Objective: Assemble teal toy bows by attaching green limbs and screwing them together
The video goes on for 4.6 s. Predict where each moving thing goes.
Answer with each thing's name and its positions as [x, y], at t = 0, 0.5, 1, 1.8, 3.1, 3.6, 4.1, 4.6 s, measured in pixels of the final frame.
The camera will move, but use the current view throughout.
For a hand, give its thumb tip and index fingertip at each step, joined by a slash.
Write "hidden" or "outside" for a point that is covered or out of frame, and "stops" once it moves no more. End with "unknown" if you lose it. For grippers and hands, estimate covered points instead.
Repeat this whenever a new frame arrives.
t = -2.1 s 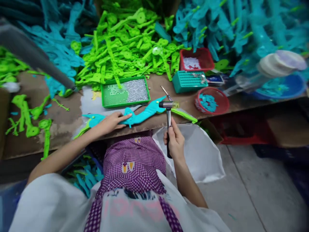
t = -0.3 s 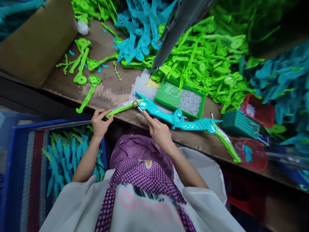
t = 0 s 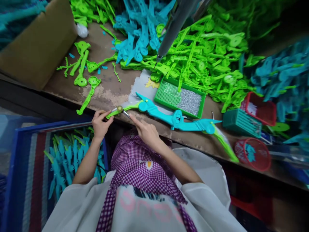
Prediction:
teal toy bow with green limbs: [177, 120] [169, 118] [178, 115] [180, 123] [178, 123] [182, 120] [180, 115] [184, 114]
small hammer with black handle: [131, 119] [133, 82] [142, 84] [142, 84] [146, 129] [133, 90] [138, 91] [138, 91]
left hand: [112, 116]/[110, 111] [110, 114]/[107, 111] [106, 93]/[95, 97] [123, 122]/[123, 113] [126, 124]/[126, 114] [122, 115]/[123, 106] [123, 86]/[114, 86] [149, 102]/[148, 85]
right hand: [138, 127]/[131, 116] [133, 81]/[131, 77] [164, 116]/[161, 109] [153, 111]/[150, 104] [146, 132]/[146, 137] [136, 89]/[138, 89] [161, 114]/[160, 109] [160, 112]/[158, 109]

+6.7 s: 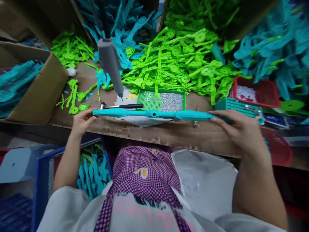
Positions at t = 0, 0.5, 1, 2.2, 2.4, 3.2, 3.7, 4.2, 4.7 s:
teal toy bow with green limbs: [154, 114] [152, 117] [153, 115] [151, 119] [151, 120] [154, 121] [148, 122] [146, 127] [148, 126]
left hand: [95, 118]/[94, 109] [97, 117]/[97, 109] [100, 118]/[98, 113] [138, 132]/[141, 120] [154, 125]/[156, 116] [140, 123]/[146, 117] [134, 123]/[136, 122] [137, 128]/[139, 128] [135, 128]/[133, 121]
right hand: [209, 121]/[207, 115] [201, 125]/[200, 118] [193, 122]/[191, 118] [192, 130]/[189, 125] [194, 129]/[191, 123] unknown

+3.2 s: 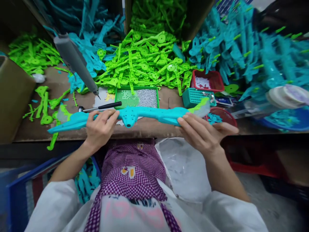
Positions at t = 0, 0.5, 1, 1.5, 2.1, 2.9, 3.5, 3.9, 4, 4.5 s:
teal toy bow with green limbs: [129, 116] [128, 119] [128, 125] [129, 123] stops
gray electric screwdriver: [76, 63] [76, 63] [76, 63] [76, 63] [127, 64] [132, 71] [128, 92] [130, 99] [131, 100] [136, 107]
left hand: [116, 120]/[120, 114] [114, 122]/[116, 121] [119, 127]/[121, 127] [117, 127]/[115, 121] [118, 124]/[116, 120] stops

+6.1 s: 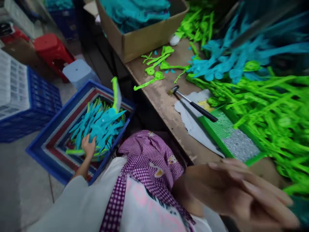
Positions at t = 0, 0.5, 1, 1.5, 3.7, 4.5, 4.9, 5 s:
teal bow half-shell with wires and lights: hidden hidden hidden hidden [237, 181] [270, 121] [271, 123] [272, 125]
left hand: [94, 136]/[94, 136] [111, 111]/[105, 105] outside unknown
right hand: [226, 160]/[219, 147] [185, 143]/[183, 140] [190, 132]/[184, 133] [189, 133]/[182, 134] [247, 218]/[242, 210] [275, 165]/[267, 162] [269, 162]/[264, 161] [271, 159]/[263, 157]

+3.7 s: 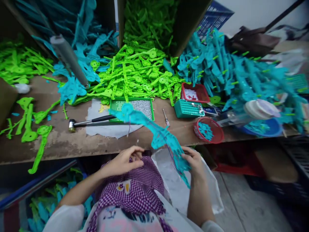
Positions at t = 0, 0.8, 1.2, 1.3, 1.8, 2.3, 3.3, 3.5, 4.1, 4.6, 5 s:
teal bow half-shell with wires and lights: [159, 135] [131, 95] [132, 95] [134, 95] [138, 97] [133, 96] [133, 94] [133, 93] [135, 93] [135, 95] [136, 95]
left hand: [142, 162]/[144, 151] [140, 123]/[135, 112] [141, 123]/[135, 112] stops
right hand: [178, 151]/[175, 148] [157, 108]/[155, 108] [154, 109]/[154, 110] [150, 112]/[149, 112] [139, 115]/[139, 116] [138, 112]/[137, 113] [196, 103]/[193, 103] [192, 104]/[190, 103] [192, 105]/[190, 102] [179, 103]/[176, 102] [140, 112]/[139, 113]

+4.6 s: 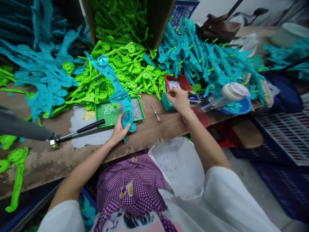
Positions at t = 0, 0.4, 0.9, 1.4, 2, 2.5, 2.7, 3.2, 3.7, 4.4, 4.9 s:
teal bow half-shell with wires and lights: [120, 95] [120, 95] [120, 96] [118, 96] [118, 96] [121, 95] [134, 101] [130, 112] [130, 114] [130, 106] [132, 109]
left hand: [131, 123]/[125, 111] [131, 123]/[125, 112] [131, 123]/[125, 112] [132, 122]/[125, 112] [132, 122]/[125, 113] [132, 124]/[125, 111] [139, 136]/[134, 121] [134, 139]/[127, 128] [127, 142]/[128, 141] [133, 125]/[131, 127] [133, 133]/[130, 130]
right hand: [164, 96]/[162, 96] [128, 112]/[127, 114] [131, 113]/[128, 113] [128, 113]/[128, 114] [126, 113]/[124, 113] [139, 117]/[140, 104] [139, 114]/[138, 106] [137, 122]/[139, 113] [132, 151]/[132, 145] [134, 139]/[132, 137] [133, 137]/[132, 136]

